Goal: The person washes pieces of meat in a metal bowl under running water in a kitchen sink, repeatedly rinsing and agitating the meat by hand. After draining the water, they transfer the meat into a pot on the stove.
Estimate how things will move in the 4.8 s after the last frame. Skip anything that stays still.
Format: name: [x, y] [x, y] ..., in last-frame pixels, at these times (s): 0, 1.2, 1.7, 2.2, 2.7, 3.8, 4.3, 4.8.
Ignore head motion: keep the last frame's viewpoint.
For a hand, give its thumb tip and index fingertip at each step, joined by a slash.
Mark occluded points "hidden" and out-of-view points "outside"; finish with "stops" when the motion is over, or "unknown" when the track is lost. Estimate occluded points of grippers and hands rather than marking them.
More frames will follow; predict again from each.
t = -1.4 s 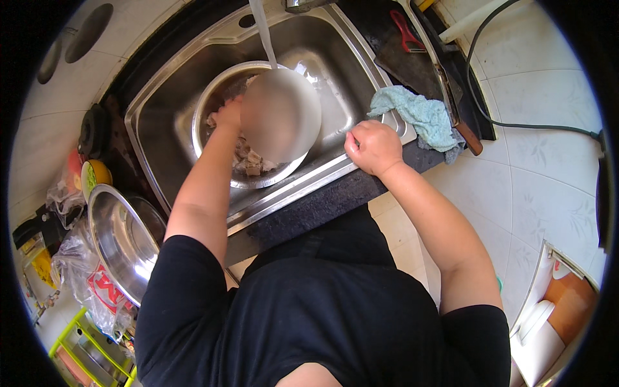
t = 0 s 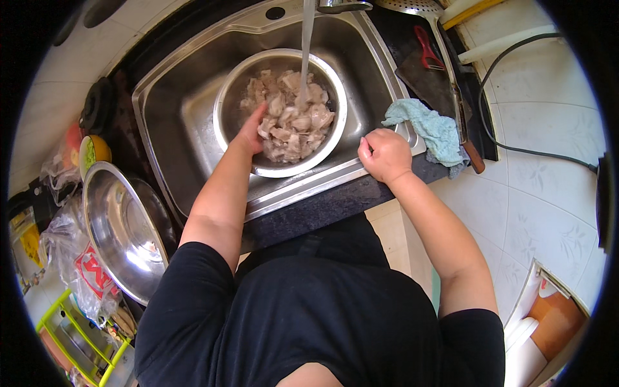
pile of meat pieces: [290, 116] [280, 114] [292, 120] [289, 114] [287, 117] [277, 125] [277, 115] [276, 123]
left hand: [270, 103]/[284, 114] [251, 83]/[250, 87] [291, 104]/[284, 93] [249, 118]/[250, 119] [250, 111]/[275, 113] [242, 108]/[262, 109] [237, 116]/[238, 119] [241, 110]/[264, 110]
right hand: [364, 142]/[371, 148] [363, 142]/[369, 148] [364, 142]/[370, 148] [365, 126]/[363, 122] [304, 82]/[312, 89] [265, 92]/[270, 103] [289, 69]/[293, 65] [274, 95]/[278, 108]

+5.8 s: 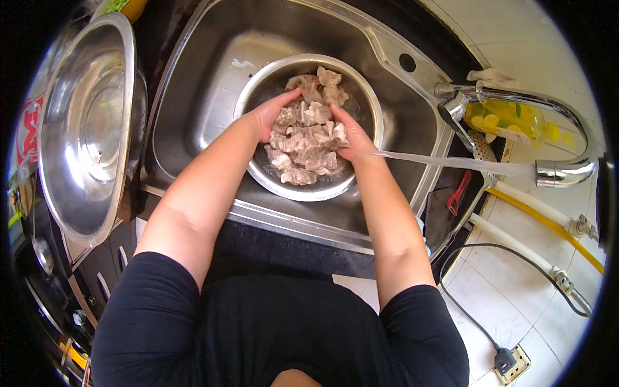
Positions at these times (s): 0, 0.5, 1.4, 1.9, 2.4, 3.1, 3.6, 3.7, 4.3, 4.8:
left hand: [304, 91]/[318, 108] [275, 95]/[280, 96] [258, 104]/[267, 105] [243, 119]/[258, 110] [162, 155]/[161, 144] [76, 140]/[76, 132] [253, 175]/[255, 160] [262, 161]/[261, 147] [248, 95]/[247, 87] [244, 94]/[246, 89]
right hand: [335, 105]/[320, 106] [382, 141]/[375, 135] [348, 151]/[342, 147] [325, 147]/[318, 142] [309, 144]/[304, 138] [315, 136]/[311, 132] [433, 137]/[429, 133] [456, 129]/[449, 122] [370, 148]/[382, 144] [374, 132]/[379, 126]

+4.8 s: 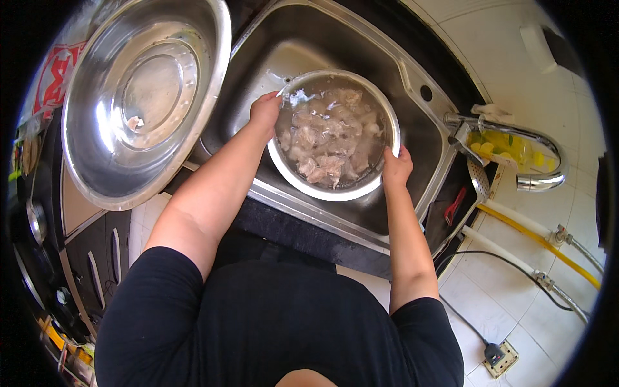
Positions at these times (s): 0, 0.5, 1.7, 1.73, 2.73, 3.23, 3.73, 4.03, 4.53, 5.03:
steel bowl of meat: [334, 134] [341, 128] [339, 126] [339, 126] [338, 128] [333, 121] [341, 116] [326, 116] [323, 114] [316, 110]
pile of meat pieces: [330, 137] [336, 130] [335, 127] [335, 127] [330, 127] [325, 122] [331, 117] [318, 117] [316, 117] [312, 115]
left hand: [281, 96]/[281, 92] [281, 91]/[281, 88] [289, 84]/[287, 79] [289, 84]/[287, 79] [293, 82]/[291, 78] [291, 78]/[288, 74] [288, 74]/[288, 72] stops
right hand: [388, 148]/[392, 143] [403, 142]/[407, 137] [408, 148]/[412, 137] [408, 148]/[412, 137] [406, 145]/[414, 128] [400, 126]/[409, 105] unknown

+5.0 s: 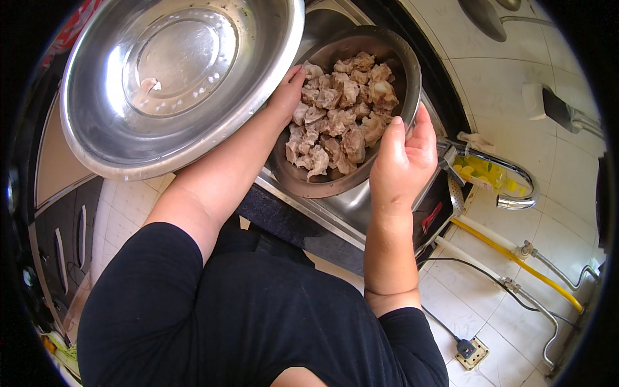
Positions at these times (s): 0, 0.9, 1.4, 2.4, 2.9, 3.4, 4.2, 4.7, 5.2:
steel bowl of meat: [344, 113] [342, 112] [348, 124] [344, 186] [381, 212] [361, 188] [339, 149] [364, 184] [364, 184]
pile of meat pieces: [339, 116] [338, 116] [337, 123] [322, 186] [360, 230] [347, 206] [321, 168] [321, 174] [317, 166]
right hand: [396, 116]/[407, 95] [390, 113]/[403, 88] [409, 148]/[420, 135] [439, 191]/[440, 166] [449, 141]/[444, 117] [397, 94]/[382, 72] [394, 71]/[379, 39] [304, 109]/[286, 56] [322, 144]/[266, 72]

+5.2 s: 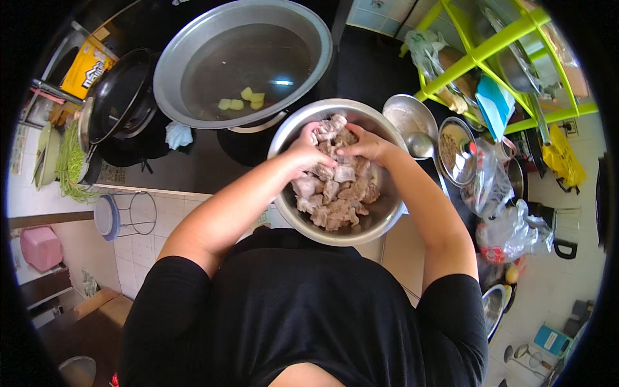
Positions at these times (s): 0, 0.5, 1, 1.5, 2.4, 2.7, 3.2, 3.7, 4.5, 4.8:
pile of meat pieces: [332, 172] [337, 161] [328, 184] [328, 184] [332, 178] [334, 172] [327, 187] stops
single meat chunk: hidden hidden hidden hidden hidden hidden hidden [267, 134] [258, 143] [243, 155]
left hand: [336, 166]/[319, 127] [340, 165]/[324, 119] [308, 72]/[287, 7] [241, 98]/[240, 56] [323, 167]/[324, 123] [328, 162]/[332, 124] [366, 142]/[369, 99] [244, 89]/[241, 48] [257, 161]/[262, 149] [246, 173]/[247, 158]
right hand: [339, 155]/[346, 124] [355, 157]/[351, 116] [315, 63]/[324, 9] [278, 80]/[272, 63] [336, 155]/[342, 133] [343, 149]/[342, 125] [385, 116]/[378, 86] [251, 68]/[247, 36] [356, 176]/[355, 168] [354, 182]/[353, 175]

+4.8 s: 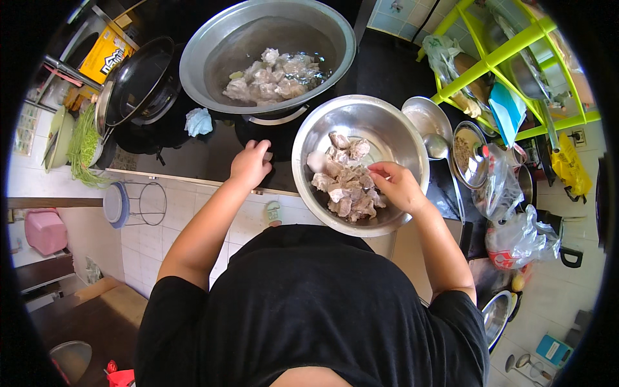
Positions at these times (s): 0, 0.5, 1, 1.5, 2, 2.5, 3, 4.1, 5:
pile of meat pieces: [346, 179] [346, 179] [351, 179] [355, 173] [350, 171] [360, 160] [338, 187] [342, 182] [296, 50]
single meat chunk: [263, 147] [245, 69] hidden hidden hidden hidden hidden hidden hidden
left hand: [266, 164]/[267, 149] [246, 80]/[244, 66] [331, 210]/[342, 152] [357, 164]/[341, 132] [338, 164]/[345, 121] [363, 152]/[372, 126] [295, 57]/[302, 21] [335, 176]/[328, 155] [288, 37]/[283, 19]
right hand: [374, 177]/[373, 170] [381, 177]/[381, 167] [365, 212]/[376, 157] [365, 169]/[372, 146] [364, 168]/[376, 133] [377, 154]/[376, 128] [318, 54]/[313, 23] [347, 195]/[352, 163] [323, 60]/[318, 28]

